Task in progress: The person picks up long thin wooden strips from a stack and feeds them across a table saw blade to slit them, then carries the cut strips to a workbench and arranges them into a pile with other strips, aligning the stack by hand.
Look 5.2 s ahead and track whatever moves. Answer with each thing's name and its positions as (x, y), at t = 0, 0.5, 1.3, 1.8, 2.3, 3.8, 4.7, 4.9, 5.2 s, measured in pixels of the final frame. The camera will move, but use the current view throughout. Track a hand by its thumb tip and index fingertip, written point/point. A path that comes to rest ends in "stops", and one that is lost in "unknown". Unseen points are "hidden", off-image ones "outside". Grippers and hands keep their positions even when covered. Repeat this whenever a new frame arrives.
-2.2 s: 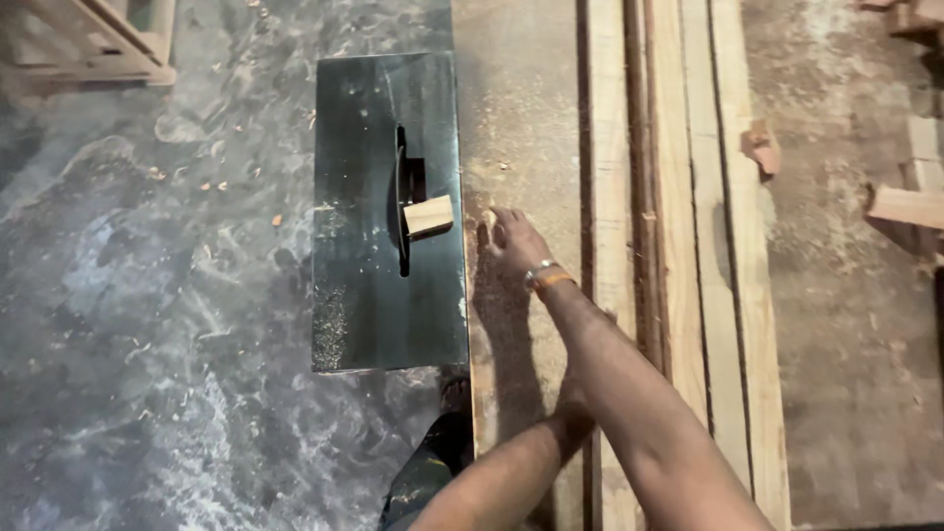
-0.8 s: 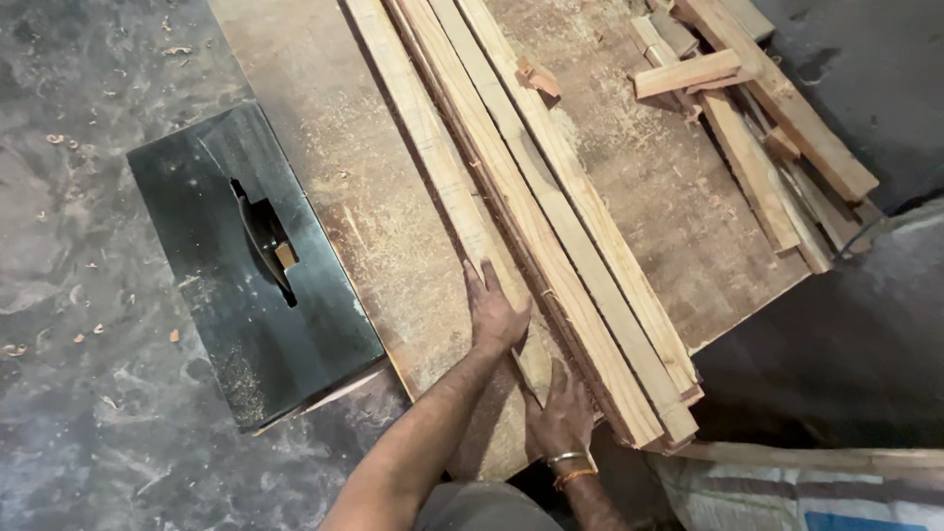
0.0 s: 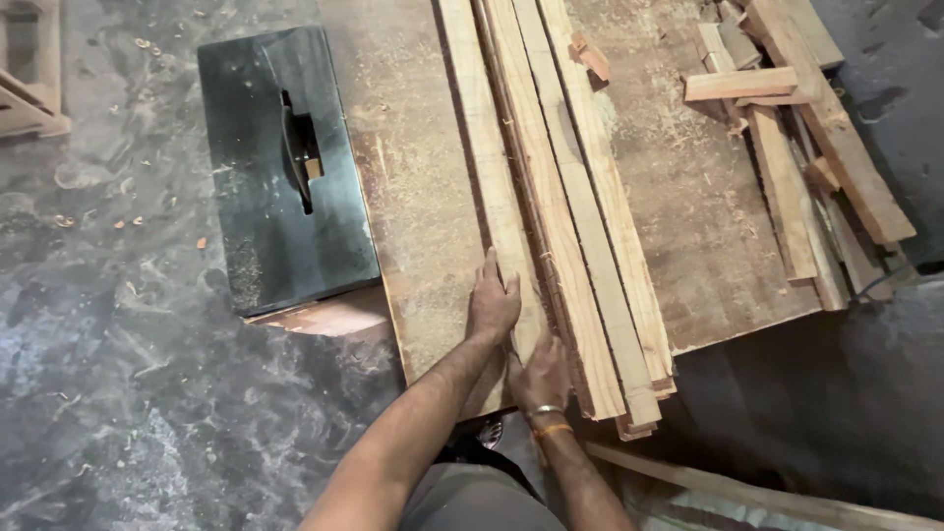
long wooden strip with dark saw marks: (491, 170) (491, 168) (484, 147) (484, 147) (484, 147) (505, 217) (509, 209) (509, 241) (500, 268)
left hand: (514, 276)/(490, 247) (501, 255)/(486, 245) (618, 303)/(619, 286) (675, 333)/(677, 317) (685, 332)/(688, 319) (521, 283)/(506, 276) (520, 277)/(508, 279) (519, 266)/(516, 278) (518, 307)/(515, 327)
right hand: (508, 355)/(544, 327) (506, 338)/(553, 315) (703, 204)/(723, 196) unknown

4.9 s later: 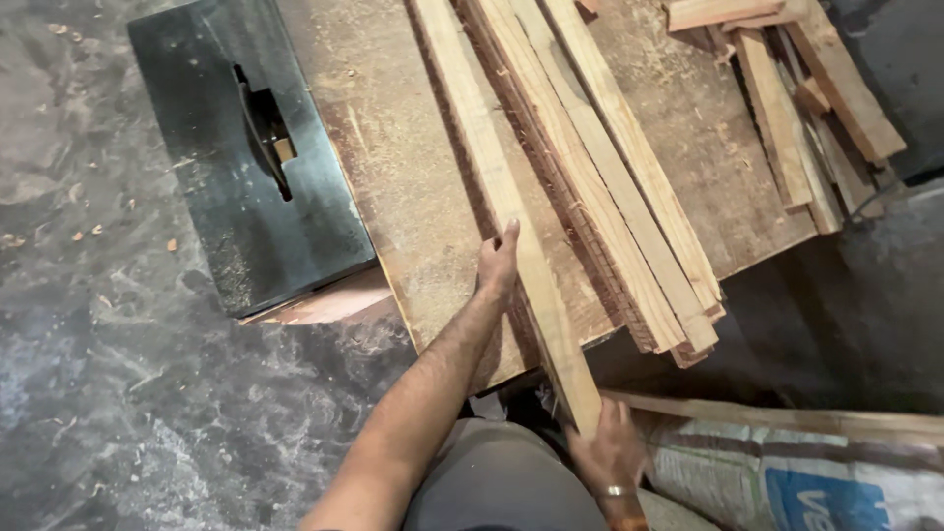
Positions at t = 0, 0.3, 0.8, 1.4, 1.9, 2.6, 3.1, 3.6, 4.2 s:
long wooden strip with dark saw marks: (503, 199) (496, 229) (419, 276) (87, 354) outside outside outside outside outside
left hand: (516, 223)/(514, 237) (521, 266)/(518, 286) (457, 366)/(475, 364) (85, 424)/(145, 401) outside outside outside outside outside
right hand: (566, 426)/(597, 401) (578, 480)/(600, 449) (547, 472)/(546, 462) (324, 457)/(335, 443) (1, 421)/(45, 418) outside outside outside outside

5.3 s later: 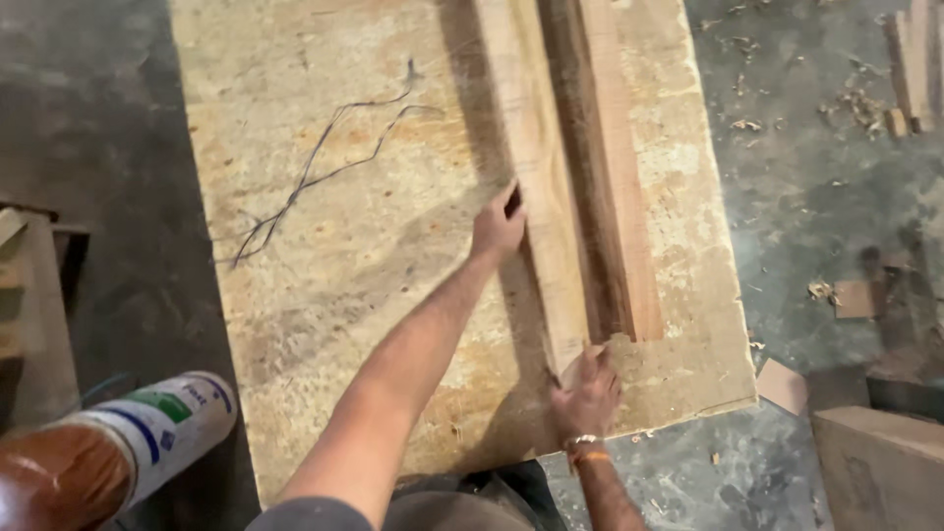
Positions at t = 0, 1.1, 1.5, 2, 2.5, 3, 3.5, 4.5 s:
long wooden strip with dark saw marks: (534, 170) (538, 194) (531, 193) (529, 178) (587, 301) hidden hidden hidden
left hand: (521, 207)/(511, 178) (494, 242)/(492, 248) (551, 301)/(541, 291) (555, 321)/(540, 298) outside outside outside outside
right hand: (545, 377)/(587, 341) (819, 219)/(861, 261) (611, 313)/(618, 306) (552, 382)/(592, 350) outside outside outside outside

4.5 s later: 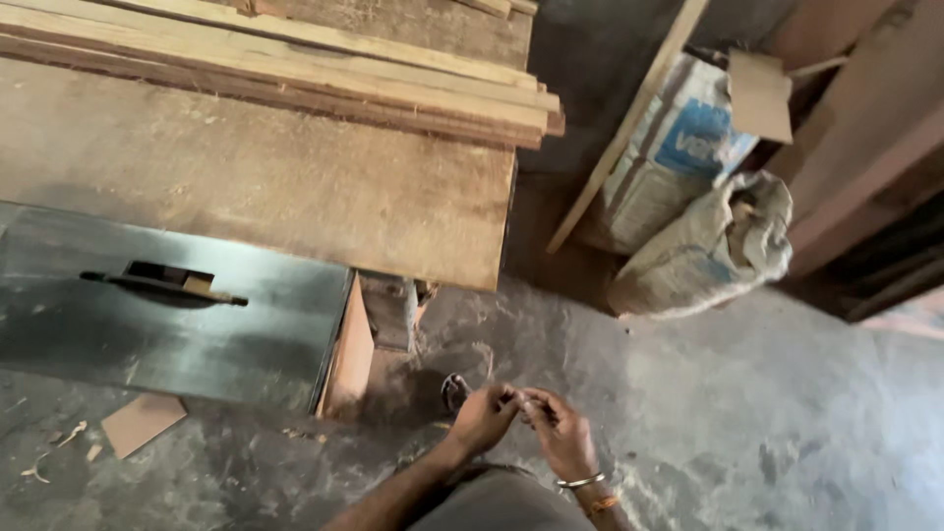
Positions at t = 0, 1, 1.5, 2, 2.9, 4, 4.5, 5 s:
long wooden strips with wavy grain: (251, 74) (251, 74) (315, 158) (307, 175) (344, 164) (259, 188) (153, 432) outside
left hand: (521, 402)/(517, 403) (481, 189)/(476, 195) (512, 166)/(516, 161) (501, 190)/(505, 193) (471, 203)/(477, 209) (450, 147)/(448, 156) (337, 390)/(338, 378) outside
right hand: (532, 405)/(533, 391) (448, 114)/(441, 104) (480, 143)/(465, 124) (445, 156)/(430, 122) (530, 209)/(529, 165) (503, 186)/(485, 188) (419, 364)/(397, 363) outside

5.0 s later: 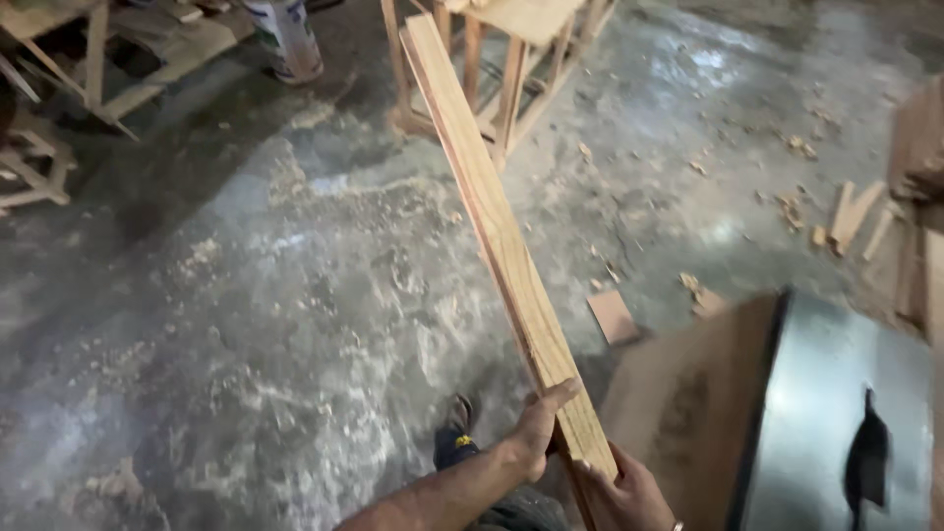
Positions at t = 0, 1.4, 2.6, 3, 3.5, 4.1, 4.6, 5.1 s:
long wooden strips with wavy grain: (504, 251) outside outside outside outside outside outside hidden
left hand: (572, 383)/(576, 387) outside/(447, 9) outside outside outside outside (424, 63)/(429, 68) (384, 161)/(388, 167)
right hand: (583, 463)/(583, 437) (429, 44)/(445, 57) outside (443, 6)/outside (441, 21)/(461, 10) outside (394, 80)/(407, 90) (375, 139)/(385, 153)

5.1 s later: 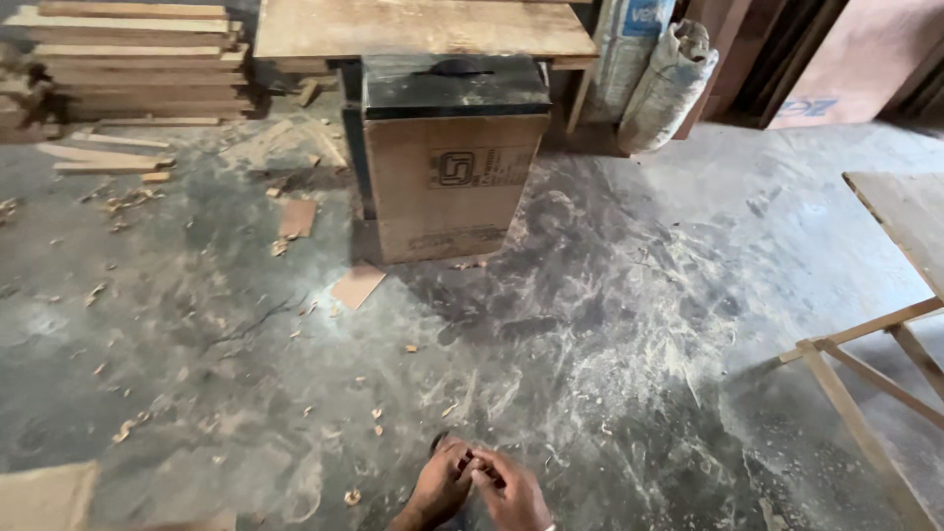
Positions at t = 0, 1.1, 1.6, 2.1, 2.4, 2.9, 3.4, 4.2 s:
long pale wooden strips with dark edge: hidden outside outside outside (462, 0) (455, 16) outside (491, 5)
left hand: (476, 463)/(475, 456) (609, 157)/(607, 157) (594, 89)/(590, 90) (557, 41)/(552, 44) (559, 32)/(554, 37) (563, 27)/(557, 32) (553, 29)/(550, 36) (550, 10)/(549, 25)
right hand: (477, 474)/(478, 452) (631, 142)/(627, 140) (604, 67)/(600, 66) (546, 18)/(542, 15) (503, 9)/outside (505, 27)/(498, 13) (572, 26)/(562, 7) (598, 47)/(584, 31)

